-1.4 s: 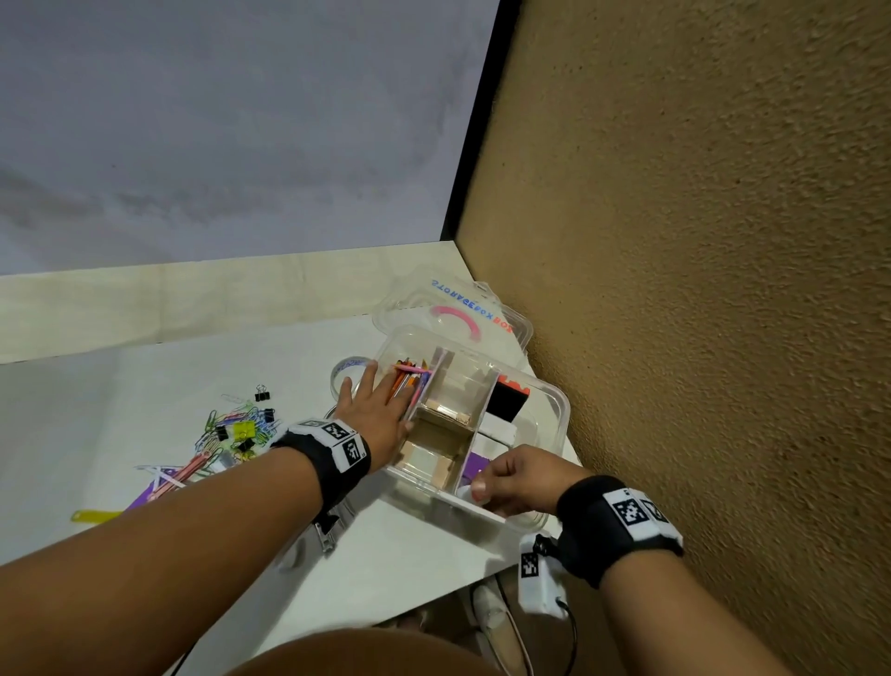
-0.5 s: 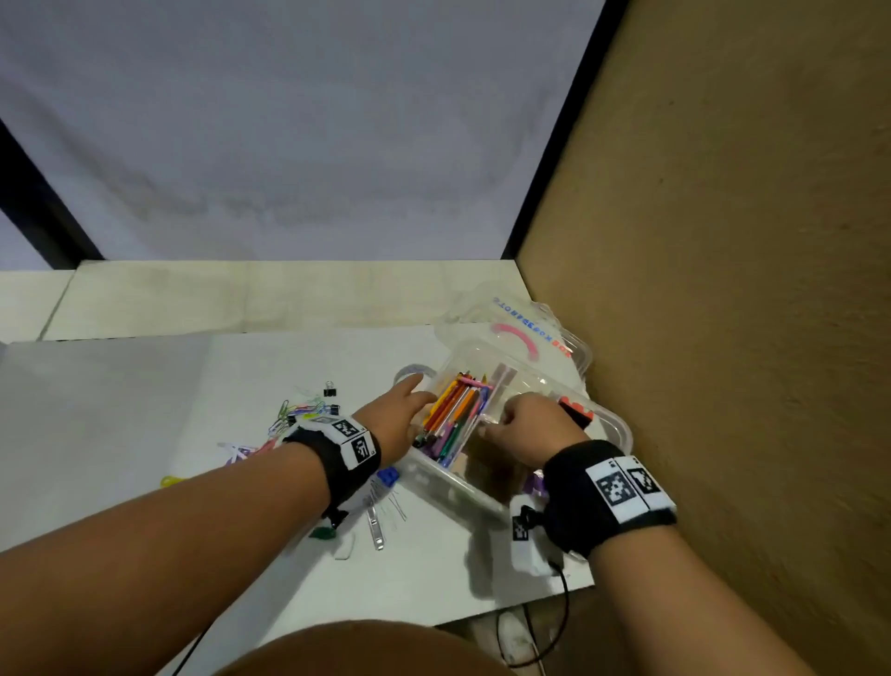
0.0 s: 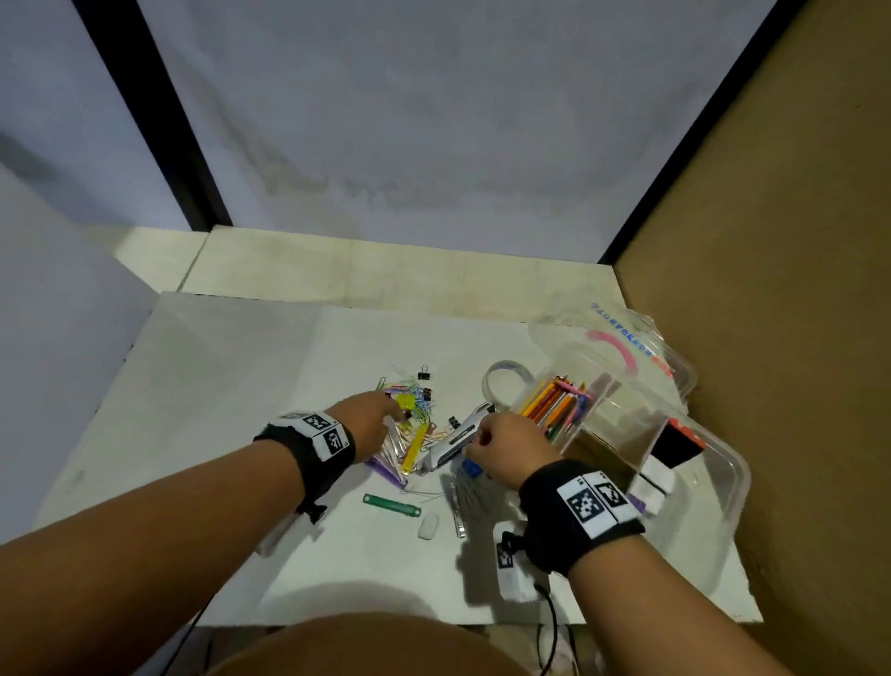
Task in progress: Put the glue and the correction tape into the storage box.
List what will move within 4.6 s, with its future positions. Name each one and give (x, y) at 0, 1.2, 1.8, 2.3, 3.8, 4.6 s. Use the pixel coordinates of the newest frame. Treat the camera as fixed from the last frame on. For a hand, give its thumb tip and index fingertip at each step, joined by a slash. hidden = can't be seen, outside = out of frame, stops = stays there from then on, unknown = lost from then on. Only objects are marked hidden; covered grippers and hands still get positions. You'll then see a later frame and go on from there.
black and silver stapler: (458, 438) (442, 391) (677, 450) (688, 490) (641, 525) (641, 525)
roll of clear tape: (508, 385) (508, 385) (508, 385) (508, 385) (508, 385) (460, 403)
yellow paper fastener strip: (279, 436) (279, 436) (279, 436) (279, 436) (279, 436) (336, 454)
left hand: (381, 418)/(403, 411) (368, 441)/(377, 422) (542, 434)/(563, 400) (556, 466)/(550, 423) (318, 461)/(341, 427) (309, 482)/(327, 436)
right hand: (470, 443)/(478, 453) (435, 400)/(439, 381) (685, 424)/(662, 429) (668, 506)/(698, 484) (435, 405)/(442, 396) (455, 413)/(459, 413)

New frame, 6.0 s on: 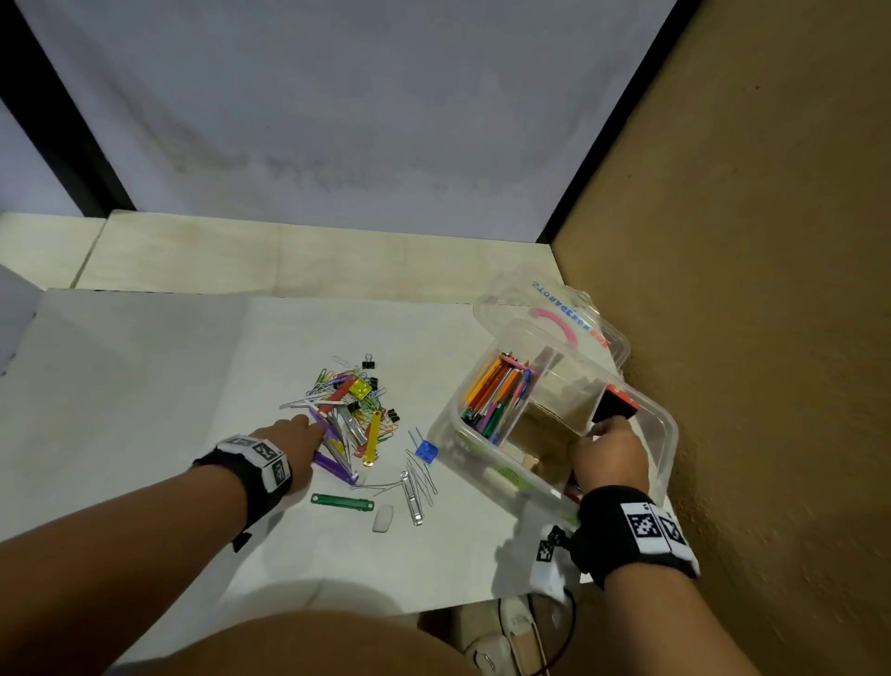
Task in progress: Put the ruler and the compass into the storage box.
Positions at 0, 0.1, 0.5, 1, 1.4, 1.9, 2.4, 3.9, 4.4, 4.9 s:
left hand: (309, 455)/(320, 432) (307, 458)/(316, 441) (295, 472)/(312, 449) (362, 510)/(399, 499) (371, 522)/(376, 510) (311, 469)/(329, 461) (292, 439)/(299, 413) (450, 411)/(459, 369) (454, 417)/(474, 422) (439, 420)/(472, 416)
right hand: (593, 440)/(593, 431) (576, 409)/(573, 403) (408, 444)/(394, 429) (429, 474)/(419, 454) (423, 458)/(418, 448) (420, 439)/(419, 433) (401, 432)/(392, 429) (592, 481)/(591, 492) (579, 493)/(579, 491) (584, 487)/(586, 483)

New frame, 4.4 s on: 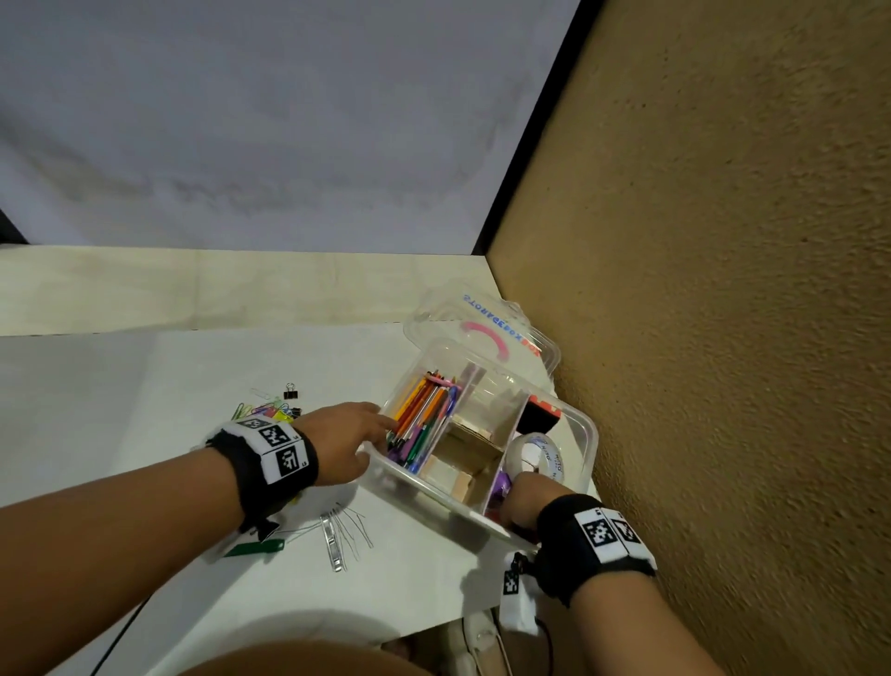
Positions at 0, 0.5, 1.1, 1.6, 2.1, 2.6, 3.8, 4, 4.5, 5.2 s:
blue pencil sharpener: hidden hidden (517, 518) (494, 435) (536, 465) (535, 456) (529, 451) stops
left hand: (369, 446)/(393, 447) (353, 451)/(391, 442) (360, 450)/(392, 442) (380, 453)/(387, 450) (380, 452)/(387, 452) (381, 452)/(388, 451) (335, 437)/(357, 430) (245, 451)/(272, 445) (225, 533)/(242, 519) (215, 540)/(228, 538)
right hand: (503, 509)/(505, 507) (507, 503)/(512, 497) (522, 512)/(528, 517) (510, 432)/(504, 441) (548, 454)/(545, 465) (555, 458)/(551, 469) (397, 452)/(403, 475) (317, 494)/(323, 507) (321, 520)/(327, 515) (308, 462)/(300, 463)

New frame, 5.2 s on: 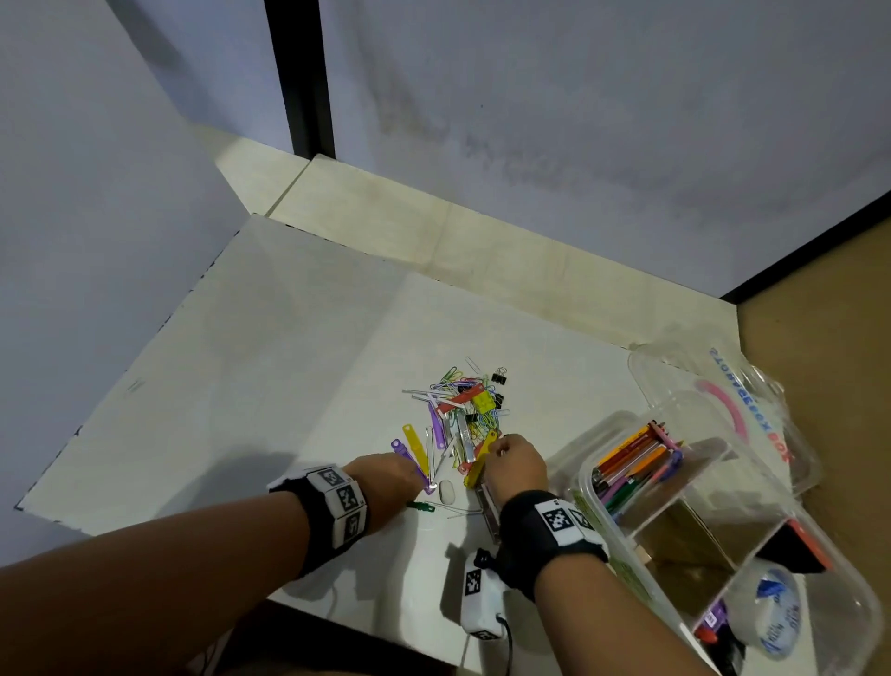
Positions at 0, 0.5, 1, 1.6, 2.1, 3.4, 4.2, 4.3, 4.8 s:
small white eraser: (447, 492) (447, 492) (447, 492) (512, 476) (586, 459) hidden hidden hidden hidden
green paper fastener strip: (419, 506) (419, 479) (419, 453) (418, 458) (431, 466) (443, 473) (418, 457) (418, 443) (432, 419)
yellow paper fastener strip: (416, 447) (416, 447) (418, 466) hidden hidden hidden (428, 471) (421, 463) (440, 440)
purple paper fastener strip: (409, 463) (409, 463) (418, 477) (419, 476) (425, 478) (444, 479) (432, 457) (433, 442) (453, 422)
silver metal fastener strip: (489, 513) (489, 513) (489, 513) (489, 513) (489, 513) (489, 513) (481, 489) stops
left hand: (399, 486)/(405, 487) (391, 441)/(411, 443) (412, 464)/(423, 441) (413, 463)/(423, 443) (424, 462)/(432, 447) (433, 467)/(438, 452) (435, 464)/(408, 471) (428, 453)/(408, 458) (426, 428)/(441, 440)
right hand: (497, 456)/(489, 453) (497, 460)/(491, 448) (480, 458)/(484, 458) (444, 484)/(455, 481) (583, 463)/(569, 438) (596, 530)/(589, 538) (482, 500)/(490, 486) (490, 499)/(487, 490) (493, 503)/(495, 490)

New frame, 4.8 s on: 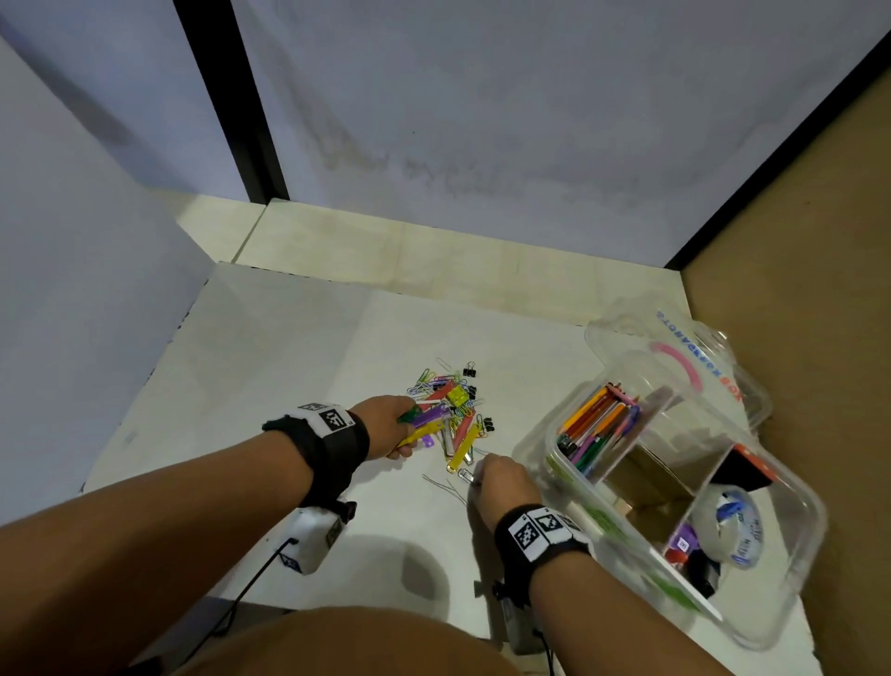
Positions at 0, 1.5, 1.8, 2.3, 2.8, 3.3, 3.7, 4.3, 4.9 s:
green paper fastener strip: (409, 415) (466, 368) (484, 375) (514, 405) (598, 398) hidden hidden hidden hidden
yellow paper fastener strip: (420, 433) (482, 390) (511, 387) (527, 418) (617, 381) hidden hidden hidden hidden
purple paper fastener strip: (430, 417) (490, 361) (512, 370) (540, 371) (608, 369) hidden hidden hidden hidden
silver metal fastener strip: (469, 477) (497, 415) (522, 420) (555, 392) hidden hidden hidden hidden hidden
left hand: (405, 424)/(419, 431) (477, 379)/(482, 386) (496, 386)/(501, 398) (513, 404)/(524, 402) (580, 381)/(575, 382) (567, 428)/(570, 391) (565, 425)/(568, 393) (532, 422)/(522, 410) (383, 442)/(400, 418)
right hand: (480, 484)/(482, 473) (496, 384)/(481, 377) (532, 372)/(506, 386) (527, 378)/(524, 387) (595, 381)/(595, 391) (698, 456)/(694, 461) (662, 445)/(657, 443) (624, 397)/(626, 403) (456, 465)/(457, 422)

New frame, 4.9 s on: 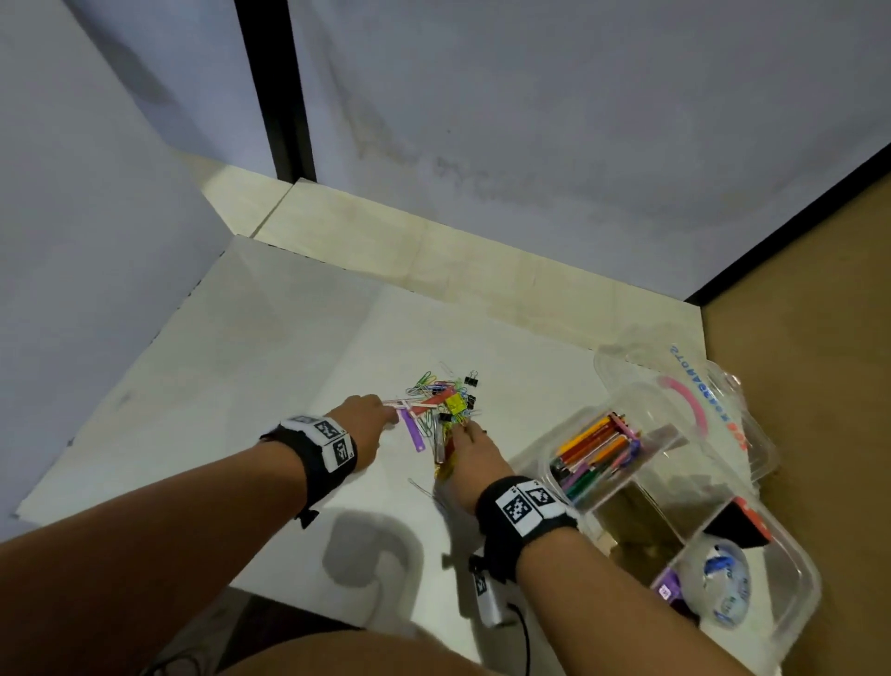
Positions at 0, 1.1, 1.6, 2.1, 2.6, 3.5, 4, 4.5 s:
yellow pencil sharpener: (455, 404) (468, 440) (613, 489) hidden hidden hidden hidden hidden
yellow paper fastener strip: (440, 475) (440, 475) (440, 475) (440, 475) (440, 475) (440, 475) (440, 475) (437, 456)
left hand: (374, 440)/(395, 418) (392, 452)/(415, 433) (421, 451)/(425, 447) (421, 463)/(430, 450) (412, 442)/(421, 434) (369, 446)/(397, 437) (404, 456)/(398, 400) (360, 449)/(384, 399)
right hand: (445, 475)/(452, 430) (469, 443)/(465, 426) (608, 484)/(600, 462) (670, 607)/(680, 609) (676, 549)/(669, 552) (461, 489)/(461, 455) (447, 463)/(454, 454) (454, 469)/(446, 471)

